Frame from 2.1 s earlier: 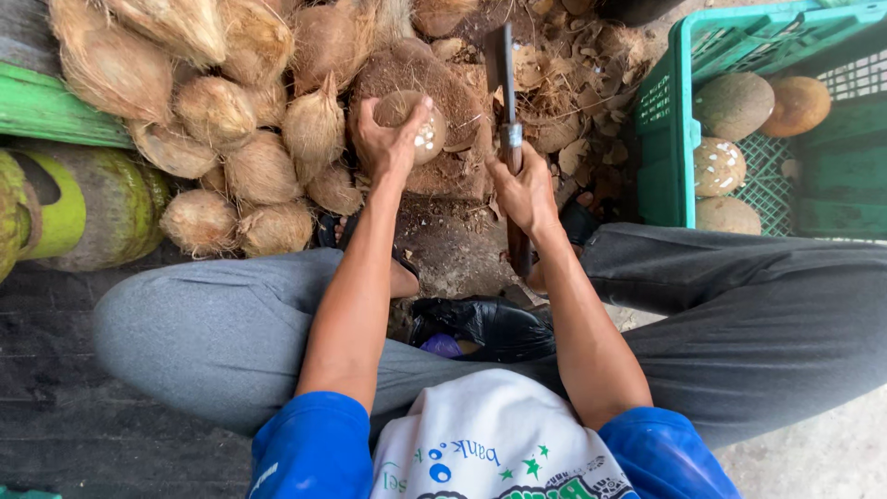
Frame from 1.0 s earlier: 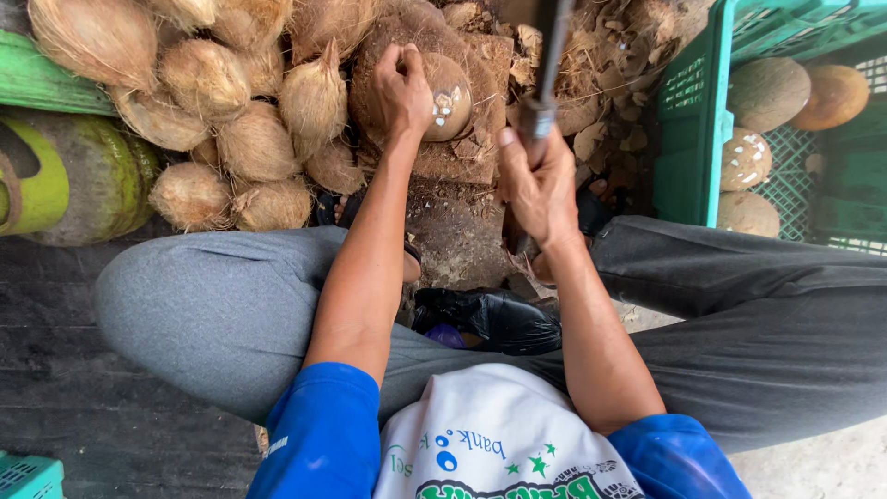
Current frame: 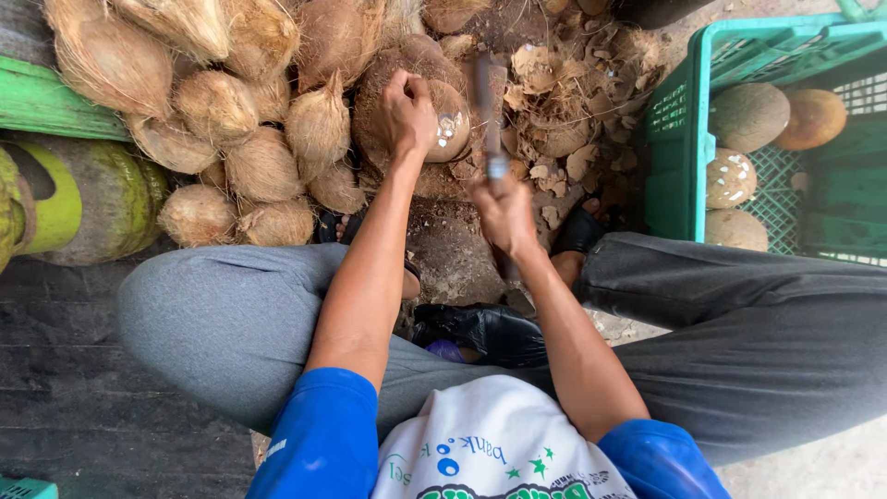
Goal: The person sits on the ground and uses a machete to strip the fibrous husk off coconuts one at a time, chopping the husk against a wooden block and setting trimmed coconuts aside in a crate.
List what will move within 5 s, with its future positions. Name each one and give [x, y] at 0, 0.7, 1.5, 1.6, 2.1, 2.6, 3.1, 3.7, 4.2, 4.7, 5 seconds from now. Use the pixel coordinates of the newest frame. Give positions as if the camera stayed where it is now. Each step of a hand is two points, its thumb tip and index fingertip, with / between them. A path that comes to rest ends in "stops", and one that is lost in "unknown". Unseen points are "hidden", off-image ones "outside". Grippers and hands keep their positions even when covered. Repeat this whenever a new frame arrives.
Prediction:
machete with wooden handle: [496, 161] [516, 154] [493, 157] [496, 155] [520, 140] [494, 156] [495, 163] [507, 157] [521, 157] [509, 169] [527, 161]
left hand: [409, 78]/[418, 97] [412, 74]/[420, 92] [420, 86]/[426, 100] [425, 84]/[431, 100] [419, 75]/[421, 90] [416, 88]/[408, 109] [425, 91]/[413, 107] [441, 97]/[410, 91] [430, 92]/[419, 103] [438, 99]/[425, 101] [437, 94]/[423, 93]
right hand: [478, 170]/[485, 196] [483, 166]/[495, 195] [474, 180]/[481, 198] [476, 176]/[487, 192] [490, 165]/[498, 188] [473, 179]/[487, 201] [477, 193]/[492, 212] [491, 188]/[500, 189] [495, 184]/[501, 190] [494, 196]/[496, 206] [500, 184]/[502, 194]

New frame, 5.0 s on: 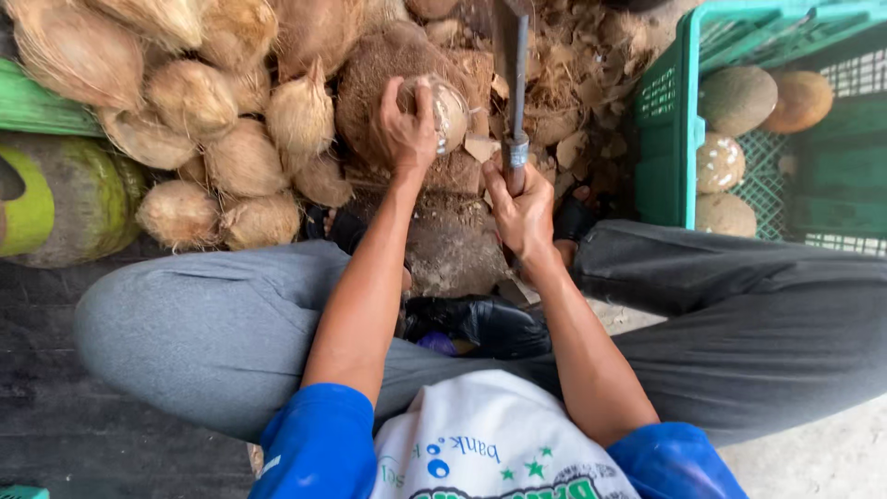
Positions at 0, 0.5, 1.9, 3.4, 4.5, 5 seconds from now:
round brown coconut with white chipped spots: [431, 115] [431, 115] [418, 120] [404, 121] [403, 118] [402, 112]
machete with wooden handle: [517, 150] [506, 158] [478, 164] [484, 146] [480, 152] [469, 152]
left hand: [424, 82]/[409, 82] [424, 83]/[411, 91] [417, 100]/[394, 92] [384, 98]/[375, 108] [415, 89]/[378, 71] [386, 67]/[390, 86]
right hand: [490, 174]/[493, 184] [479, 175]/[485, 191] [460, 193]/[473, 213] [454, 168]/[466, 190] [467, 180]/[475, 178] [450, 169]/[470, 190]

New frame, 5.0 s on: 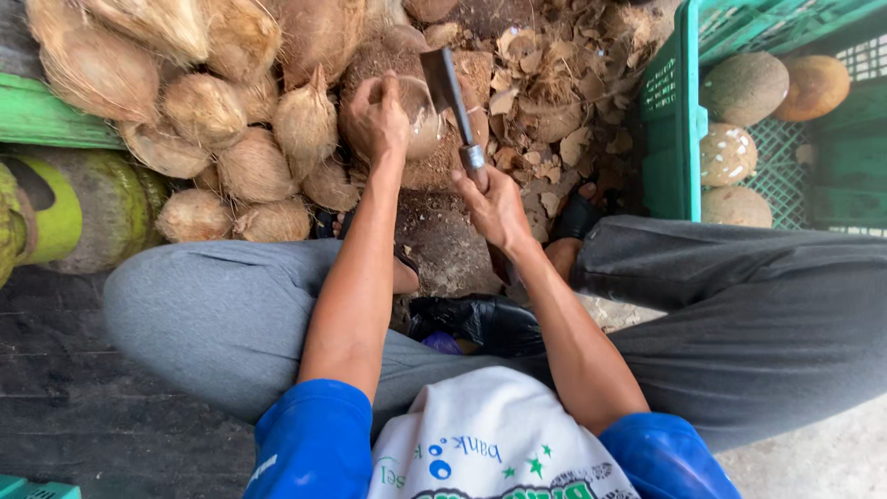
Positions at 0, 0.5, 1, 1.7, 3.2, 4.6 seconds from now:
machete with wooden handle: [471, 154] [478, 146] [474, 154] [478, 161] [497, 153] [472, 160]
left hand: [390, 74]/[395, 93] [392, 75]/[398, 95] [392, 78]/[395, 98] [395, 85]/[392, 96] [395, 81]/[401, 100] [371, 93]/[374, 95]
right hand: [453, 171]/[473, 191] [459, 169]/[465, 178] [455, 167]/[456, 174] [462, 180]/[478, 199] [469, 167]/[470, 181] [456, 180]/[469, 200]

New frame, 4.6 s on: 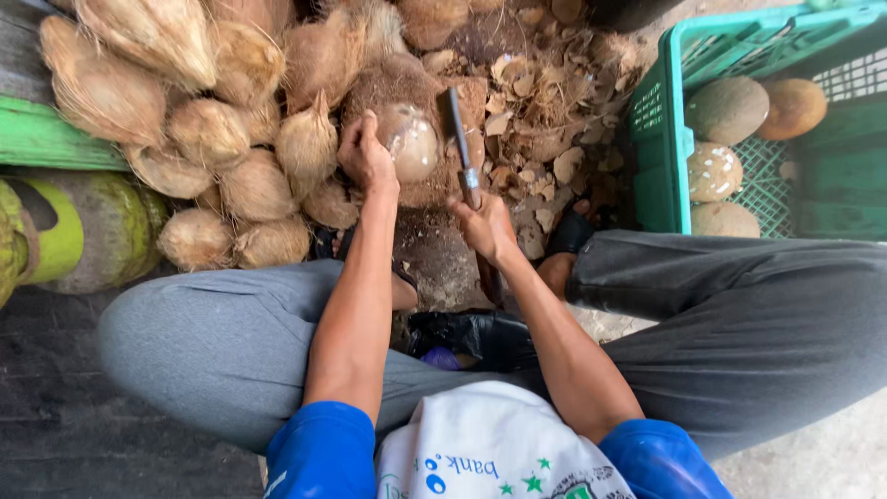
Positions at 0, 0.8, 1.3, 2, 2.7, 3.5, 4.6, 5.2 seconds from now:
machete with wooden handle: [468, 177] [469, 183] [521, 148] [476, 179] [481, 180] [482, 167] [467, 185] [465, 197]
left hand: [370, 113]/[373, 115] [384, 104]/[385, 111] [412, 135]/[387, 120] [386, 98]/[401, 121] [382, 101]/[382, 113] [368, 125]/[381, 125] [368, 133]/[375, 125] [391, 137]/[377, 119]
right hand: [453, 197]/[466, 216] [454, 201]/[468, 218] [499, 166]/[503, 176] [462, 191]/[467, 208] [456, 188]/[465, 212] [461, 188]/[474, 213] [451, 217]/[465, 229] [451, 226]/[462, 234]

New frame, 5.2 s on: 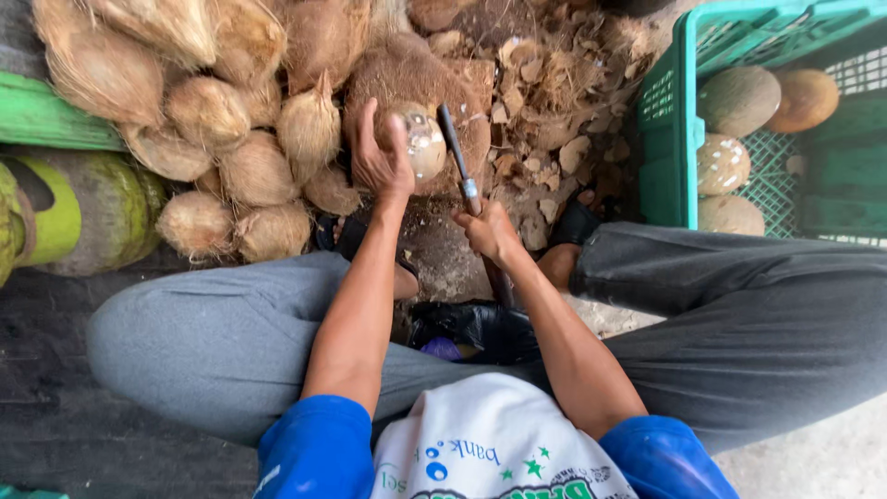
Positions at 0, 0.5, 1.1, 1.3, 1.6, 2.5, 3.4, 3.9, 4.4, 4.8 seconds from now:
round brown coconut with white chipped spots: [412, 143] [411, 140] [384, 141] [396, 141] [407, 136] [415, 133] [412, 138] stops
machete with wooden handle: [468, 186] [470, 183] [549, 131] [502, 139] [495, 148] [489, 153] [487, 166] [491, 166] [469, 170] [498, 162]
left hand: [394, 122]/[380, 103] [409, 122]/[386, 111] [377, 120]/[342, 128] [414, 121]/[376, 103] [382, 95]/[390, 106] [393, 103]/[397, 108] [385, 111]/[389, 113] [385, 111]/[389, 116] [403, 106]/[386, 116] [404, 111]/[389, 113]
right hand: [453, 214]/[465, 223] [459, 213]/[466, 220] [519, 149]/[527, 163] [483, 166]/[494, 173] [479, 174]/[487, 180] [467, 173]/[475, 188] [465, 183]/[470, 201] [467, 185]/[477, 201] [446, 192]/[457, 211] [464, 180]/[469, 203]

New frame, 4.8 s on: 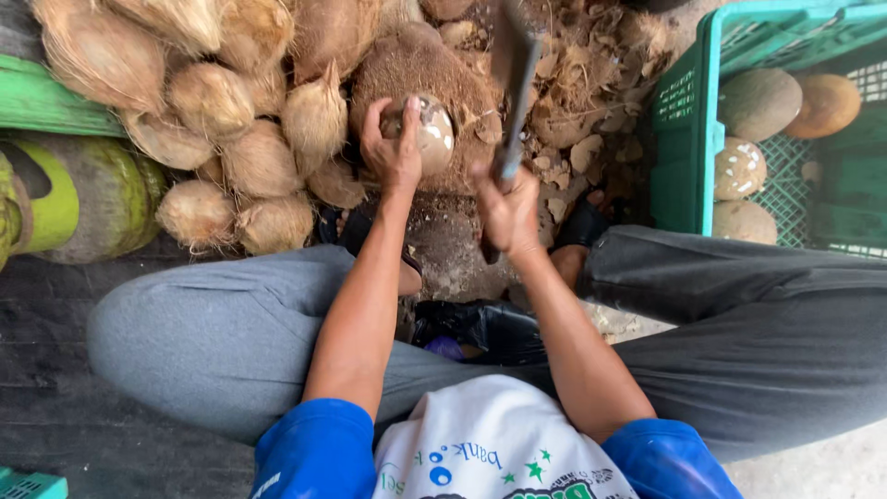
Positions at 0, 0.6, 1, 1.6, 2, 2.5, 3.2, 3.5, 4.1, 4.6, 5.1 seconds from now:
round brown coconut with white chipped spots: [419, 134] [419, 133] [417, 132] [416, 133] [422, 134] [412, 133] [410, 122] [424, 127] [427, 122] stops
machete with wooden handle: [507, 159] [523, 140] [479, 171] [478, 169] [505, 154] [490, 167] [487, 152] [485, 158] [500, 146] [520, 151] [489, 153]
left hand: [412, 103]/[396, 104] [415, 107]/[399, 103] [414, 107]/[389, 91] [417, 108]/[394, 97] [421, 115]/[400, 99] [404, 112]/[391, 92] [391, 89]/[387, 85] [413, 82]/[410, 89] [404, 84]/[413, 94] [411, 86]/[421, 93] [414, 88]/[419, 95]
right hand: [471, 177]/[476, 200] [485, 162]/[491, 186] [459, 191]/[473, 209] [457, 191]/[469, 210] [474, 175]/[478, 194] [496, 189]/[501, 192] [468, 174]/[481, 184] [467, 179]/[476, 174] [475, 163]/[487, 185] [492, 148]/[501, 179] [464, 174]/[485, 195]

